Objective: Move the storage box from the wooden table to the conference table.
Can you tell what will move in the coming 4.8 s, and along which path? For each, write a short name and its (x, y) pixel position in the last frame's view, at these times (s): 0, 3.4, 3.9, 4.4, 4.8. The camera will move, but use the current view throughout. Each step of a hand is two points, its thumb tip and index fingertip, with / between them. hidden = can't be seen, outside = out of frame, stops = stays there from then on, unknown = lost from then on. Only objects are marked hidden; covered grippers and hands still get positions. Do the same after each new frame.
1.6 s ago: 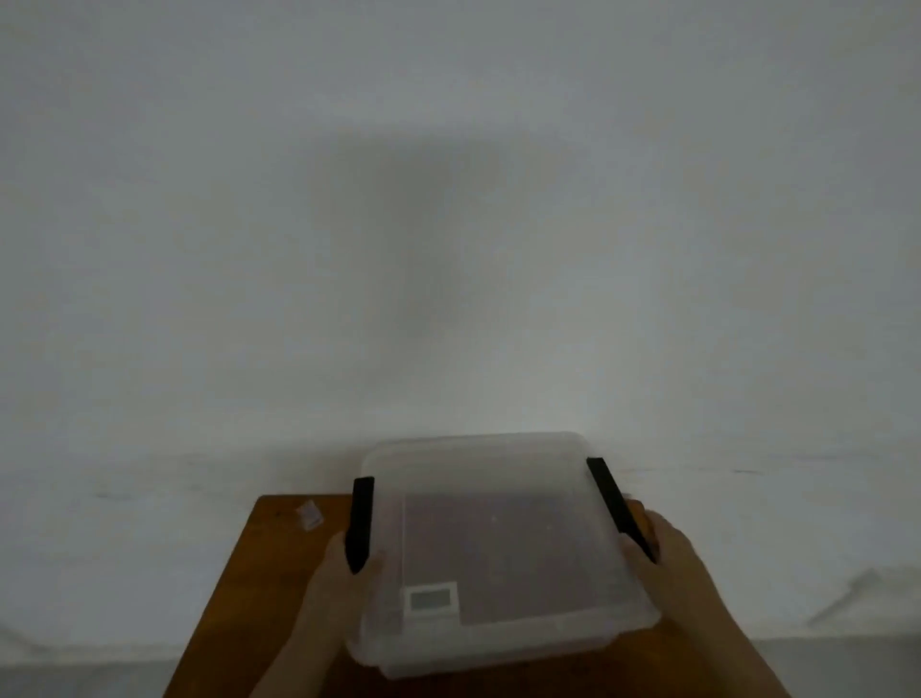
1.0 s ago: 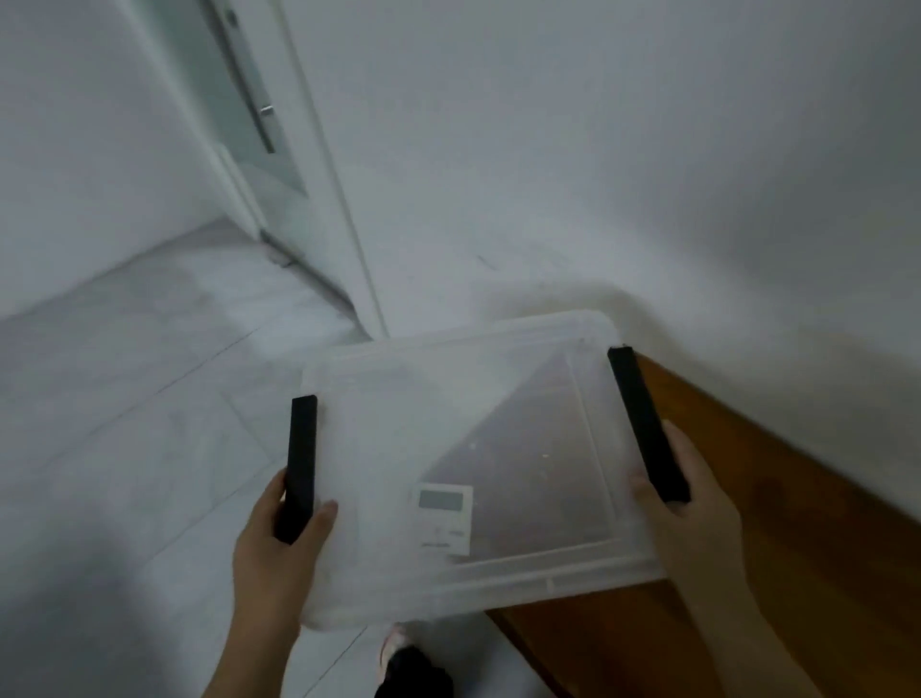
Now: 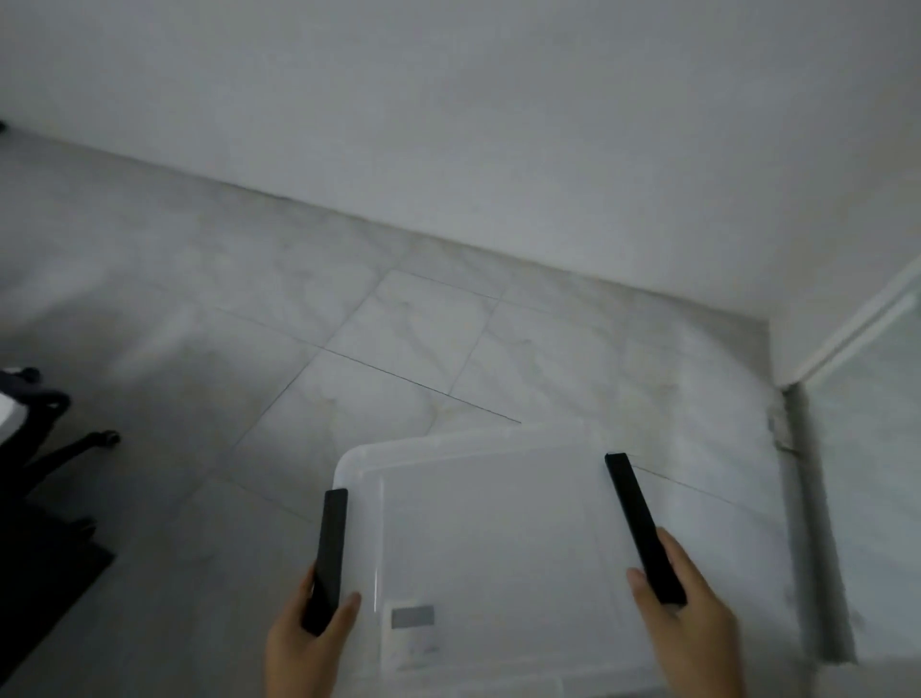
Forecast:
clear plastic storage box with black latches: (497, 573) hidden hidden hidden outside
clear plastic box lid: (492, 551) hidden hidden hidden outside
small white digital hygrometer: (413, 635) hidden hidden hidden outside

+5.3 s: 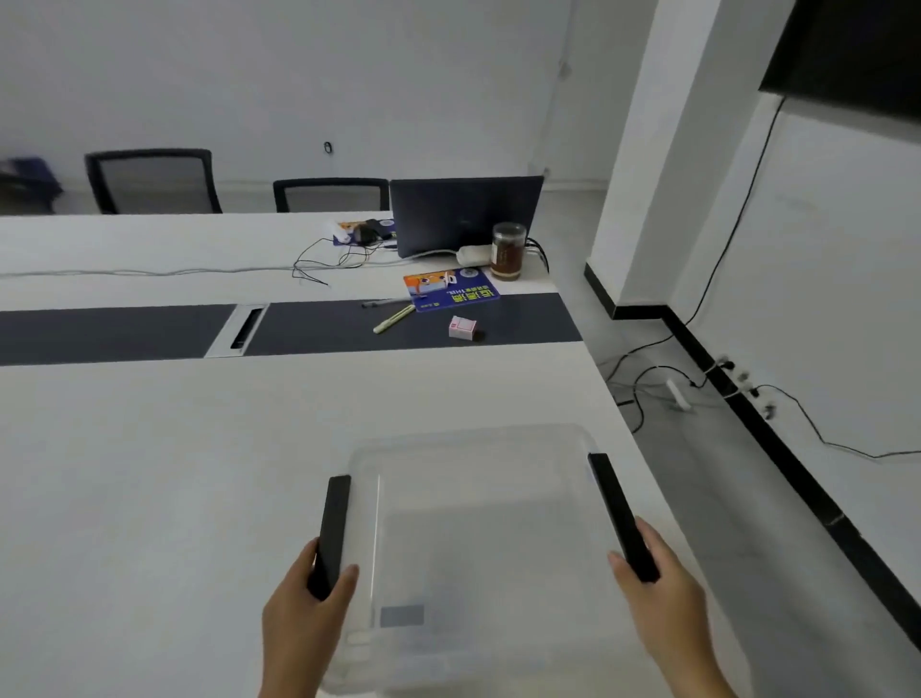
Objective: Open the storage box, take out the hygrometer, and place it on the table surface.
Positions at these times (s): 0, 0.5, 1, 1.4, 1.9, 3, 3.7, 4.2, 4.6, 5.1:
clear plastic storage box with black latches: (489, 573) (471, 496) stops
clear plastic box lid: (482, 544) (468, 477) (468, 477) (468, 477) (468, 477) (200, 535) (160, 589) (168, 564) stops
small white digital hygrometer: (401, 632) (399, 609) (396, 590) (394, 575) (394, 575) (394, 575) (394, 575) (394, 575) (399, 580) (432, 445)
left hand: (357, 567)/(337, 532) (446, 448)/(423, 451) (464, 467)/(444, 491) (364, 472)/(334, 462) (320, 488)/(308, 479) (130, 605)/(63, 645) (102, 648)/(34, 688) (339, 480)/(357, 474) (341, 484)/(354, 462) (429, 473)/(394, 407)
right hand: (609, 558)/(630, 517) (561, 455)/(585, 456) (592, 454)/(587, 473) (479, 468)/(491, 477) (487, 461)/(482, 423) (263, 446)/(294, 392) (211, 522)/(237, 482) (400, 552)/(388, 516) (403, 571)/(413, 563) (444, 445)/(437, 436)

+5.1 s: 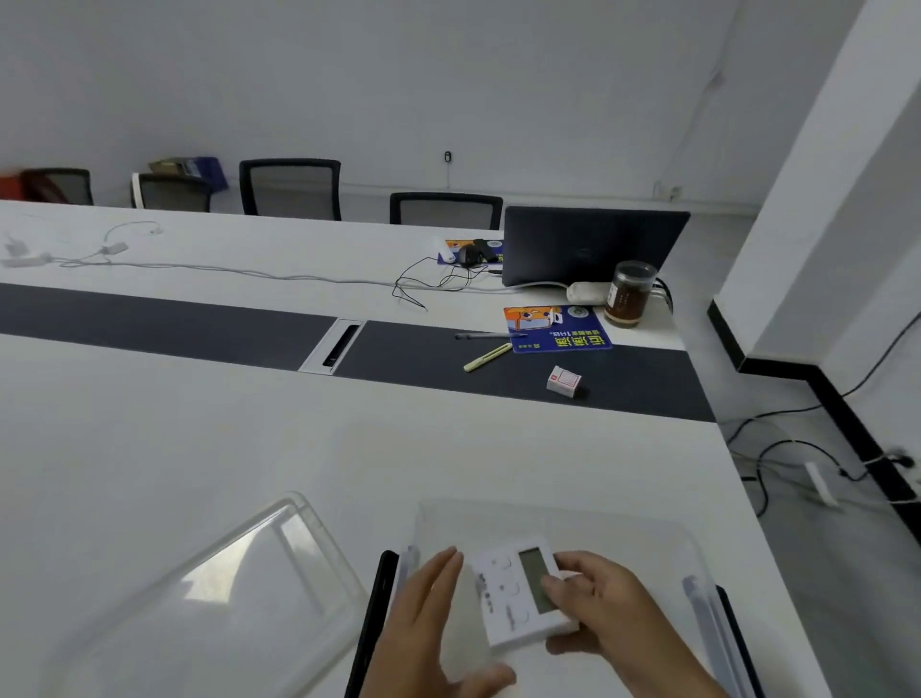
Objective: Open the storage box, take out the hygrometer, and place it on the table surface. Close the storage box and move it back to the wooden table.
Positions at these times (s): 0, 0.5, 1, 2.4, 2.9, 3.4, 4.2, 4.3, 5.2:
clear plastic box lid: (216, 626) (216, 626) (216, 626) (216, 626) (216, 626) (216, 626) (216, 626) (216, 626) (226, 550)
small white digital hygrometer: (521, 593) (529, 617) (532, 616) (514, 625) (551, 551) (516, 420) (504, 414) stops
left hand: (513, 657)/(479, 538) (520, 680)/(522, 637) (532, 676)/(559, 629) (528, 687)/(527, 610) (499, 562)/(483, 501) (458, 495)/(463, 496) (377, 495)/(379, 481) (308, 542)/(303, 520) (84, 677)/(60, 681)
right hand: (535, 591)/(528, 578) (547, 565)/(531, 560) (528, 683)/(530, 606) (563, 676)/(537, 606) (558, 600)/(554, 517) (509, 424)/(519, 390) (462, 432)/(467, 407) (403, 457)/(406, 446) (343, 446)/(358, 427)

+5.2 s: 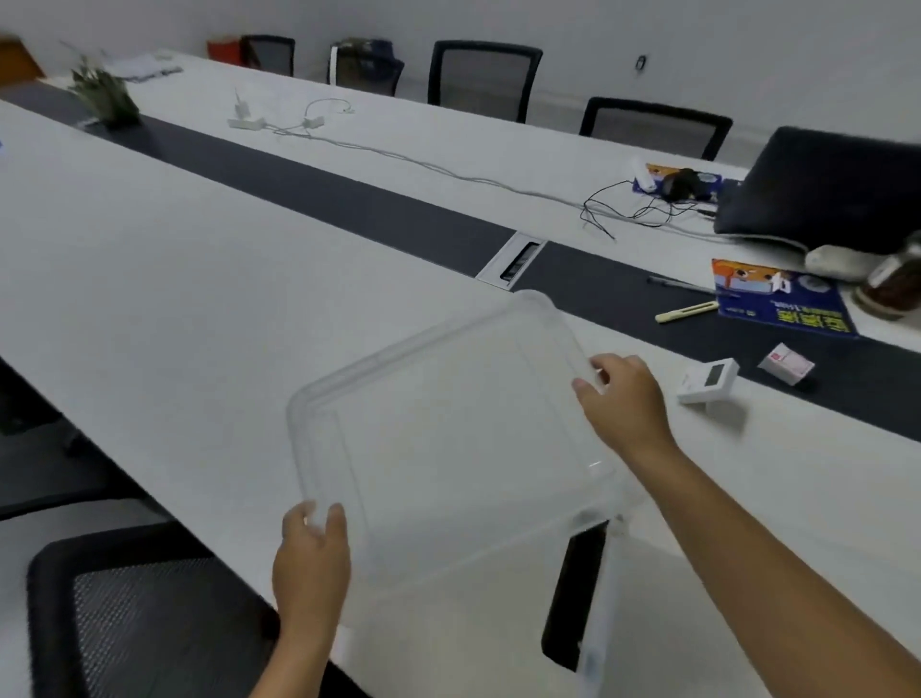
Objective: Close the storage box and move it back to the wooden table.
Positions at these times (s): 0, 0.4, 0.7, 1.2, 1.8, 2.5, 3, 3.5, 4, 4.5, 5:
clear plastic storage box with black latches: (748, 626) (748, 626) (748, 626) (748, 626) (748, 626) (748, 626) (748, 626) (748, 626) (748, 626) (725, 674) outside
clear plastic box lid: (453, 439) (804, 642) outside outside outside outside outside outside outside (823, 695) outside
left hand: (334, 503)/(309, 497) (596, 526)/(579, 568) (633, 553)/(617, 602) (825, 615)/(742, 563) (858, 669)/(771, 636) (875, 666)/(799, 616) (620, 626)/(547, 541) (630, 619)/(602, 601) (638, 602)/(593, 546) (629, 623)/(595, 561) outside
right hand: (578, 373)/(588, 356) outside outside outside outside outside (768, 665)/(767, 647) (764, 661)/(772, 639) (772, 645)/(775, 629) outside outside

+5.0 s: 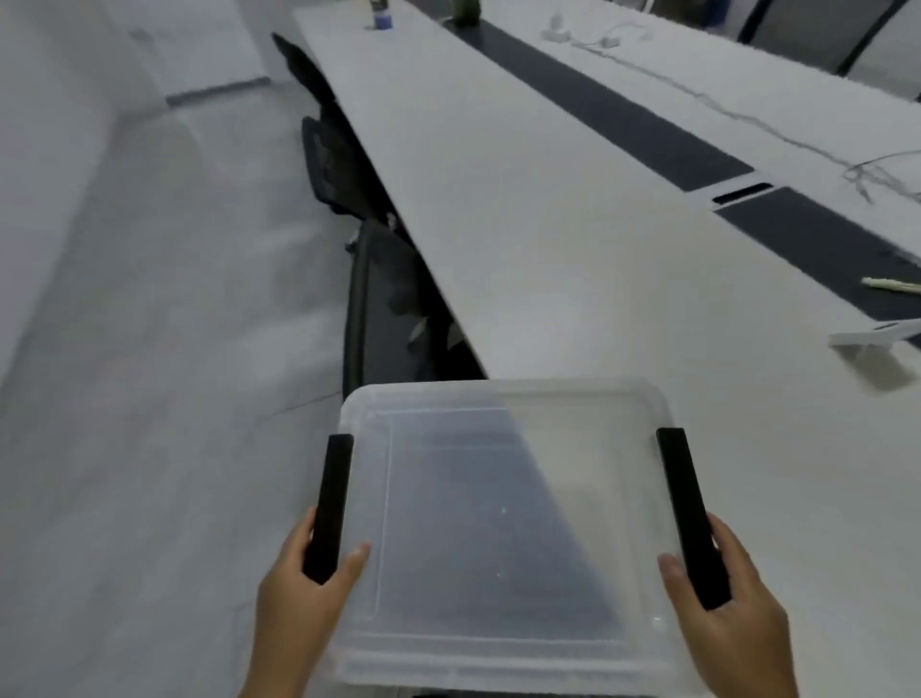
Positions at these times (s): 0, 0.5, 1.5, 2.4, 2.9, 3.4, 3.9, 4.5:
clear plastic storage box with black latches: (507, 535) outside outside (63, 125) (84, 76) (124, 42) (153, 21) outside
clear plastic box lid: (507, 518) outside outside (59, 117) (80, 70) (121, 37) (152, 16) outside
left hand: (373, 542)/(338, 502) outside outside (22, 136)/(13, 140) (50, 82)/(44, 85) (99, 48)/(92, 53) (133, 26)/(128, 30) outside
right hand: (637, 560)/(672, 511) (158, 675)/(186, 604) (30, 302)/(57, 283) (103, 118)/(120, 113) (117, 74)/(131, 70) (148, 38)/(160, 37) (172, 18)/(184, 18) outside

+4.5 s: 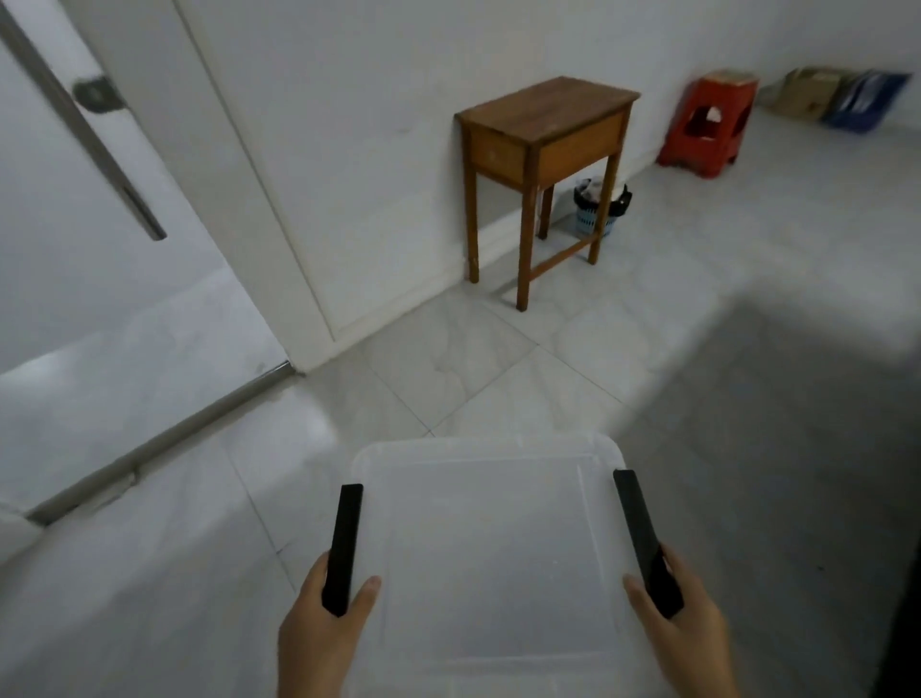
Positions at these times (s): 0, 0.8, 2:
clear plastic storage box with black latches: (492, 568) (596, 231) (634, 56)
clear plastic box lid: (492, 551) (598, 227) (633, 52)
left hand: (381, 576)/(342, 546) (545, 222)/(526, 220) (601, 59)/(584, 62)
right hand: (614, 585)/(643, 544) (655, 247)/(677, 241) (672, 49)/(679, 44)

